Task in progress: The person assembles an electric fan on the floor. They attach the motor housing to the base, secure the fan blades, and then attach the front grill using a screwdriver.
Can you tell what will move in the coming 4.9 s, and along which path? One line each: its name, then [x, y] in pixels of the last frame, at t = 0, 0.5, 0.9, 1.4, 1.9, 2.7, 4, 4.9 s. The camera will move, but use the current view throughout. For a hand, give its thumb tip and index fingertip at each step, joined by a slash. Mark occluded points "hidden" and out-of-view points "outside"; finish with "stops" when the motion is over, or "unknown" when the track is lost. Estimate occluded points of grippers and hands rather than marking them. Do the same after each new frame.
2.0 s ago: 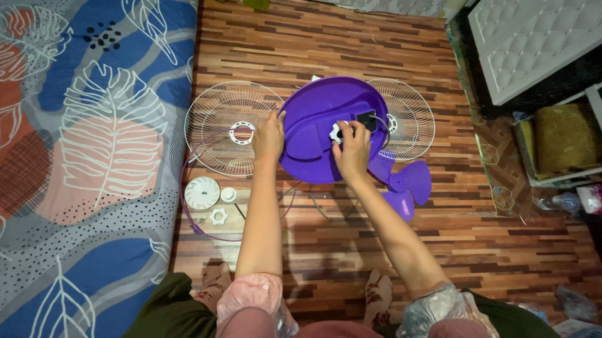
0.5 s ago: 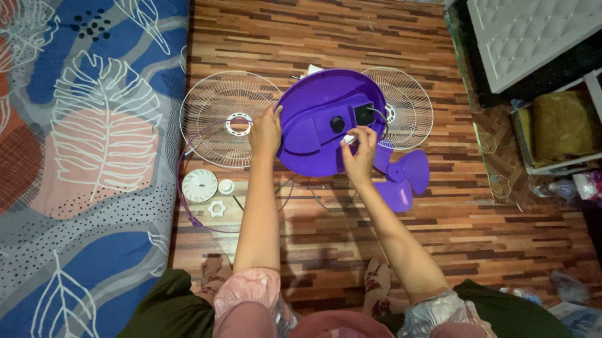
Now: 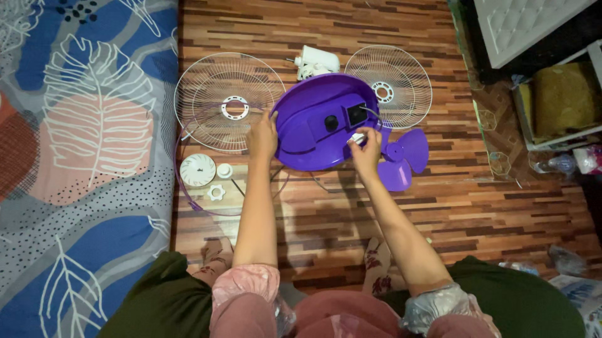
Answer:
purple round fan base: [325, 122] [328, 127] [344, 126] [346, 120] [343, 120] [346, 106] [339, 102] [341, 102]
white plastic star-shaped lock nut: [357, 139] [335, 174] [318, 200] [299, 195] [312, 189] [302, 172] [223, 199] [220, 195]
white fan motor housing with stand: [318, 63] [317, 68] [308, 71] [310, 73] [312, 71] [304, 69] [290, 68] [292, 66]
left hand: [276, 114]/[269, 109] [277, 126]/[275, 122] [298, 124]/[297, 118] [299, 117]/[299, 116] [295, 119]/[291, 117] [301, 174]/[300, 173] [225, 206]/[227, 207] [217, 199]/[218, 204]
right hand: [350, 142]/[358, 132] [335, 173]/[338, 165] [322, 198]/[320, 192] [306, 193]/[304, 186] [328, 168]/[309, 169] [322, 156]/[308, 158] [314, 154]/[305, 157] [314, 153]/[305, 155]

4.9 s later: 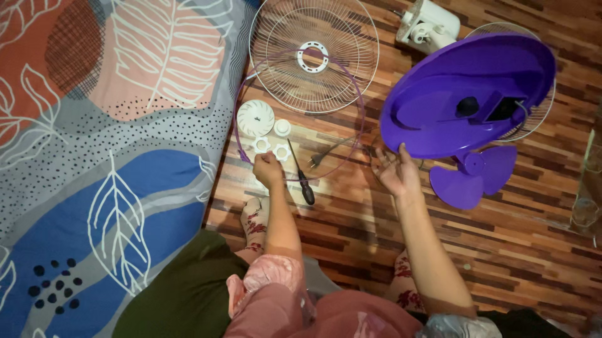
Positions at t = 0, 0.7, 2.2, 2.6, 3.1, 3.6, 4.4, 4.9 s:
purple round fan base: [468, 97] [454, 93] [454, 95] [452, 90] [457, 84] [455, 85] [467, 91] [465, 97]
white plastic star-shaped lock nut: [281, 152] [293, 157] stops
white fan motor housing with stand: [428, 27] [452, 20] [476, 14] [457, 7] [458, 2] [454, 2] hidden hidden
left hand: [272, 152]/[271, 157] [419, 105]/[402, 81] [372, 89]/[388, 84] [381, 78]/[396, 83] [388, 69]/[404, 72] [382, 68]/[400, 66] unknown
right hand: [402, 144]/[390, 142] [392, 138]/[373, 139] [477, 119]/[490, 76] [480, 120]/[497, 73] [481, 118]/[504, 70] [462, 117]/[486, 67] [466, 122]/[489, 72] [463, 127]/[489, 78]

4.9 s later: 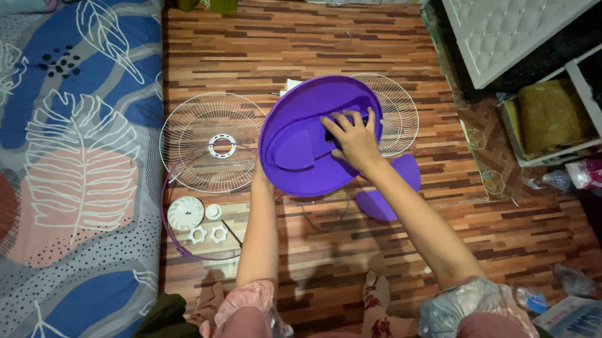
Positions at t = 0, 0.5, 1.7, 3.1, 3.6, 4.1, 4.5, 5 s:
purple round fan base: [320, 136] [319, 142] [300, 169] [305, 196] [307, 185] [297, 176] stops
grey power cord with plug: [326, 229] [326, 229] [331, 233] [336, 187] [343, 239] [346, 188] [354, 174] [347, 167]
right hand: [335, 155]/[323, 119] [333, 159]/[321, 125] [345, 164]/[351, 157] [343, 196]/[348, 188] [354, 190]/[359, 173] [345, 194]/[355, 193] [357, 178]/[356, 185] [351, 167]/[357, 167]

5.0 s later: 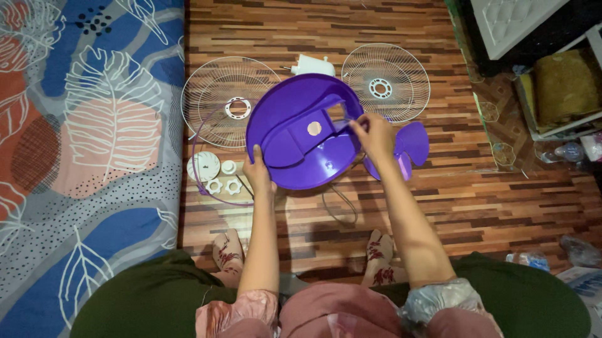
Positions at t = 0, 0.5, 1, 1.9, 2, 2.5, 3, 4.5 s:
grey power cord with plug: [354, 123] [356, 139] [371, 118] [375, 122] [378, 122] [381, 142] [389, 110] [401, 125]
right hand: [358, 124]/[363, 124] [358, 152]/[354, 147] [373, 120]/[375, 118] [371, 114]/[374, 109] [376, 124]/[376, 113] [378, 151]/[375, 145] [389, 114]/[387, 110] [411, 132]/[399, 141]

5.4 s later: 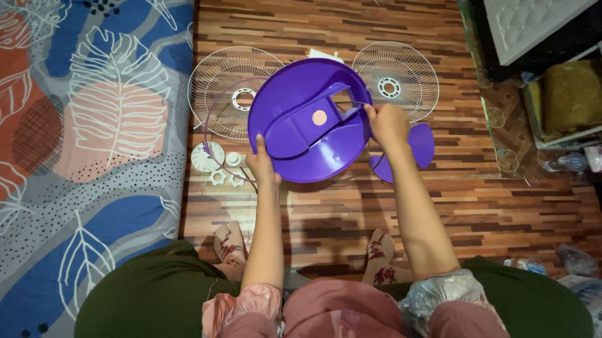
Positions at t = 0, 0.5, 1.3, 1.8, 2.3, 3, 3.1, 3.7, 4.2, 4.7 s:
purple round fan base: [309, 120] [291, 111] [284, 107] [288, 109] [298, 115] [294, 115] [294, 116] [290, 114] [291, 118] [294, 121]
grey power cord with plug: [367, 107] [362, 147] [353, 147] [378, 120] [365, 112] [357, 152] [356, 153] [387, 121] [405, 107] [407, 107]
left hand: [257, 136]/[264, 133] [243, 136]/[250, 133] [236, 136]/[242, 131] [239, 136]/[245, 131] [247, 136]/[253, 132] [245, 138]/[252, 135] stops
right hand: [366, 105]/[373, 116] [369, 152]/[365, 145] [342, 160]/[338, 165] [379, 128]/[375, 136] [366, 116]/[367, 121] [344, 175]/[343, 166] [346, 173]/[344, 173] [387, 136]/[381, 139] [413, 118]/[410, 119] [413, 115]/[414, 114]

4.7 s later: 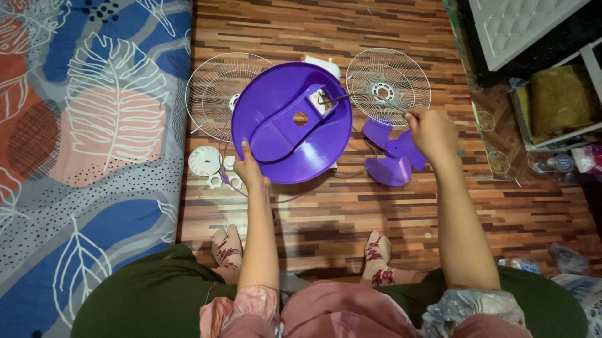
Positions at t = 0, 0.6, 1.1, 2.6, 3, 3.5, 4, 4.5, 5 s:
purple round fan base: [292, 123] [296, 122] [292, 120] [298, 126] [301, 126] [304, 130] [308, 131] [309, 133] [309, 136]
grey power cord with plug: [400, 108] [372, 114] [358, 122] [389, 106] [373, 108] [356, 98] [347, 100] [349, 102] [350, 110]
left hand: [243, 142]/[249, 139] [247, 143]/[252, 138] [245, 144]/[253, 142] [251, 145]/[256, 142] [252, 145]/[257, 140] [258, 145]/[264, 142] [260, 146]/[266, 144] stops
right hand: [406, 115]/[407, 115] [372, 114]/[373, 113] [359, 139]/[361, 115] [389, 105]/[426, 86] [365, 108]/[405, 81] [345, 114]/[344, 109] [342, 122]/[338, 116] [346, 124]/[346, 110] [350, 114]/[353, 106]

